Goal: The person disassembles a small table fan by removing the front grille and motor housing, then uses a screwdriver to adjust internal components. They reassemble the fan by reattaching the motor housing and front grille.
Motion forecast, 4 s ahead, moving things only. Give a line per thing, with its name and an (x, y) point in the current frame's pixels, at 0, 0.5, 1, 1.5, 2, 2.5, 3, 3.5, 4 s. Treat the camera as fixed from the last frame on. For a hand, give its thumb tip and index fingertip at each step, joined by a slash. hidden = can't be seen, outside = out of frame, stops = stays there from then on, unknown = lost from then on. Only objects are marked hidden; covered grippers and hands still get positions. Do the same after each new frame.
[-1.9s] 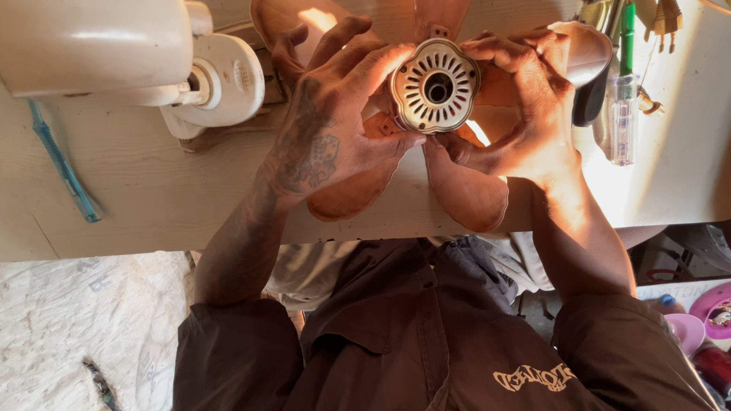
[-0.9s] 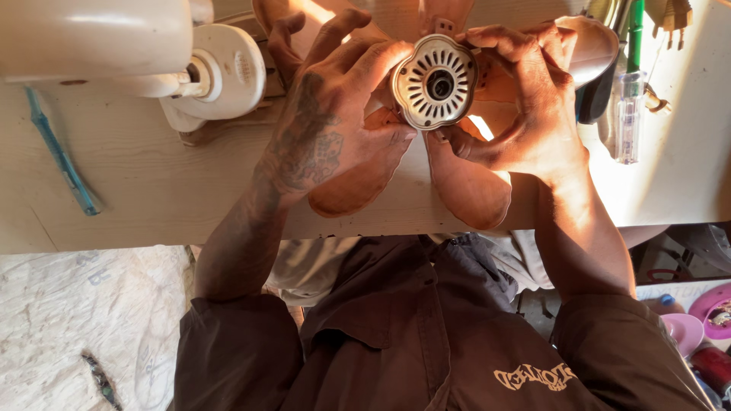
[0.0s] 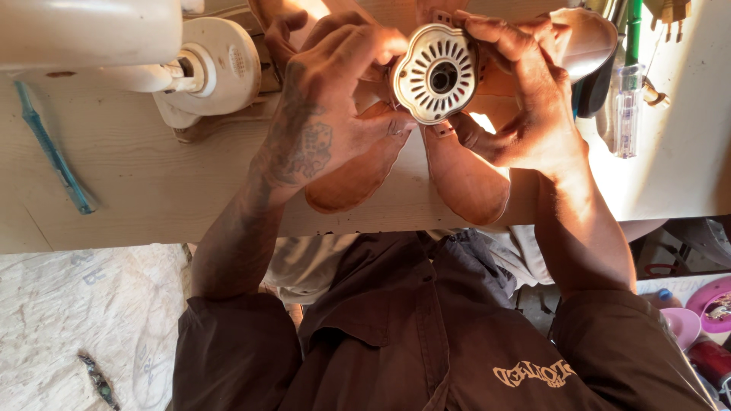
vented metal motor cover: (436, 74) (436, 81) (442, 75) (450, 74) (447, 83) (447, 86) (449, 87) (448, 88) (443, 85)
left hand: (420, 122)/(401, 45) (426, 126)/(412, 33) (426, 138)/(416, 16) (426, 124)/(412, 22) (435, 139)/(420, 31) (429, 139)/(422, 37) (431, 140)/(422, 36) (427, 136)/(423, 37) (401, 117)/(414, 36)
right hand: (445, 117)/(479, 33) (444, 119)/(481, 34) (441, 124)/(493, 36) (450, 141)/(496, 42) (453, 136)/(500, 40) (446, 137)/(492, 43) (459, 156)/(542, 23) (443, 138)/(498, 54) (438, 131)/(473, 50)

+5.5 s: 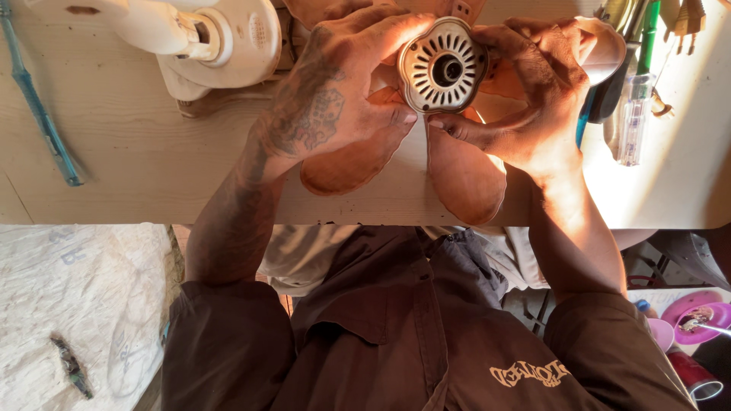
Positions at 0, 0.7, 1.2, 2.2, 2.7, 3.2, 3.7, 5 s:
vented metal motor cover: (442, 66) (445, 66) (447, 63) (448, 58) (459, 65) (441, 63) (452, 61) (451, 67)
left hand: (419, 108)/(429, 18) (418, 110)/(433, 15) (419, 109)/(432, 16) (448, 133)/(415, 5) (445, 132)/outside (450, 135)/outside (439, 129)/(427, 3) (430, 117)/(434, 27)
right hand: (438, 115)/(485, 38) (462, 109)/(489, 40) (461, 106)/(490, 37) (468, 96)/(507, 29) (454, 121)/(509, 23) (457, 111)/(513, 25) (471, 94)/(509, 26) (456, 115)/(506, 31)

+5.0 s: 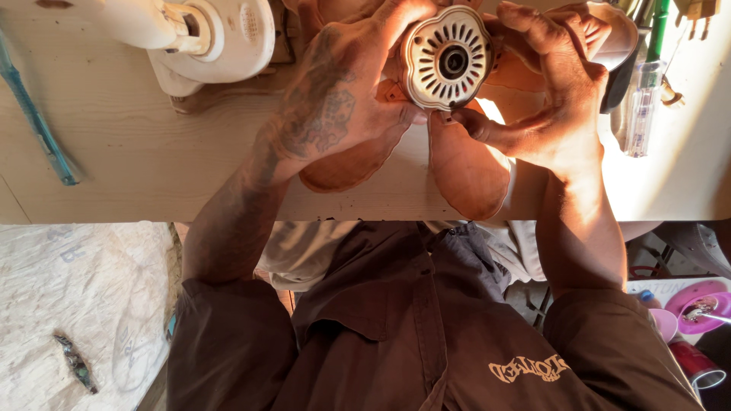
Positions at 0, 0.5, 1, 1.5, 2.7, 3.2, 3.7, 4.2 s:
vented metal motor cover: (449, 58) (445, 61) (450, 60) (445, 58) (438, 64) (433, 51) (447, 59) (463, 44)
orange fan blade assembly: (440, 71) (438, 71) (440, 71) (438, 71) (427, 77) (425, 65) (435, 68) (448, 56)
black-handled screwdriver: (617, 83) (617, 83) (617, 83) (617, 83) (617, 83) (617, 83) (724, 46) (621, 140)
left hand: (428, 111)/(430, 16) (431, 111)/(429, 21) (434, 114)/(427, 22) (423, 108)/(428, 10) (427, 95)/(437, 10) (422, 84)/(435, 15) (435, 99)/(456, 25) (447, 89)/(442, 24)
right hand: (455, 108)/(506, 19) (451, 110)/(500, 26) (455, 111)/(506, 26) (465, 104)/(486, 35) (606, 101)/(629, 75) (560, 110)/(602, 50) outside outside

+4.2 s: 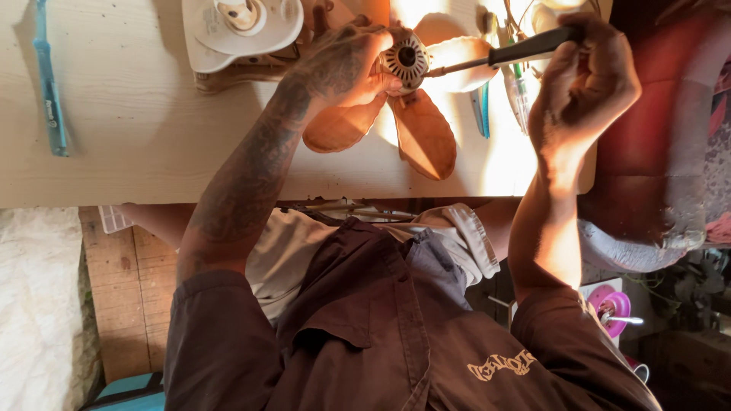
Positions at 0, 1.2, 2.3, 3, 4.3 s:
black-handled screwdriver: (516, 51) (480, 51) (477, 44) (478, 47) (483, 44)
left hand: (398, 90)/(390, 47) (397, 88)/(375, 66) (398, 92)/(409, 33) (395, 69)/(393, 41) (390, 87)/(398, 36)
right hand: (573, 39)/(563, 26) (521, 36)/(522, 11) (466, 33)/(481, 30) (470, 47)/(488, 26) (456, 46)/(490, 22)

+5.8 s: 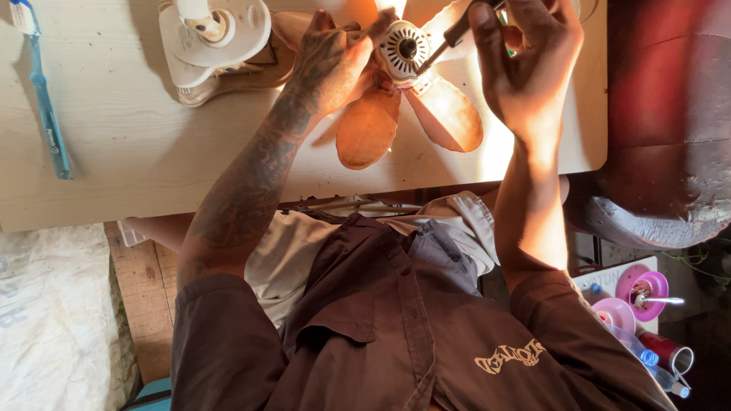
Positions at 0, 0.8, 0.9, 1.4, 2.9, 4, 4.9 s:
black-handled screwdriver: (461, 27) (463, 30) (464, 32) (471, 37) (477, 3) (423, 5) (426, 11)
left hand: (385, 79)/(389, 14) (382, 66)/(394, 20) (384, 67)/(394, 21) (368, 65)/(390, 23) (390, 74)/(398, 21) (386, 71)/(382, 44) (379, 40)/(404, 29)
right hand: (485, 9)/(486, 9) (495, 11)/(491, 20) (492, 11)/(498, 16) (491, 6)/(500, 12) outside outside outside

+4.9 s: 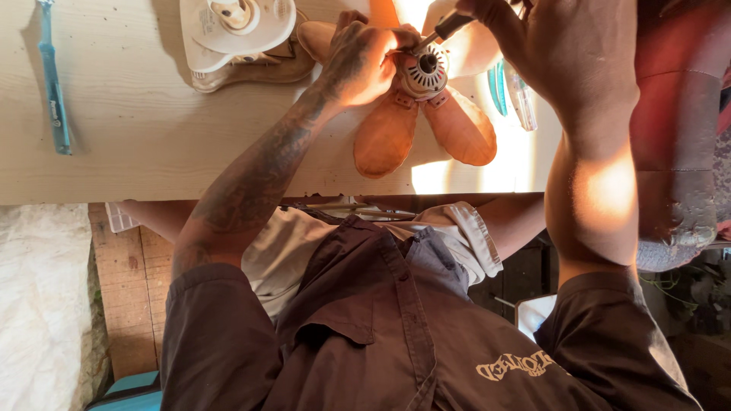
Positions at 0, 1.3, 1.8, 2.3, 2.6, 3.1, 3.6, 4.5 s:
left hand: (395, 54)/(421, 45) (405, 57)/(417, 47) (408, 56)/(419, 44) (400, 52)/(407, 53) (399, 54)/(413, 52) (396, 54)/(412, 53) (400, 55)/(416, 50) (416, 60)/(420, 49)
right hand: (485, 12)/outside (483, 34)/(511, 10) (489, 33)/(509, 14) (488, 10)/outside (463, 15)/(480, 13) (470, 8)/(484, 5) unknown

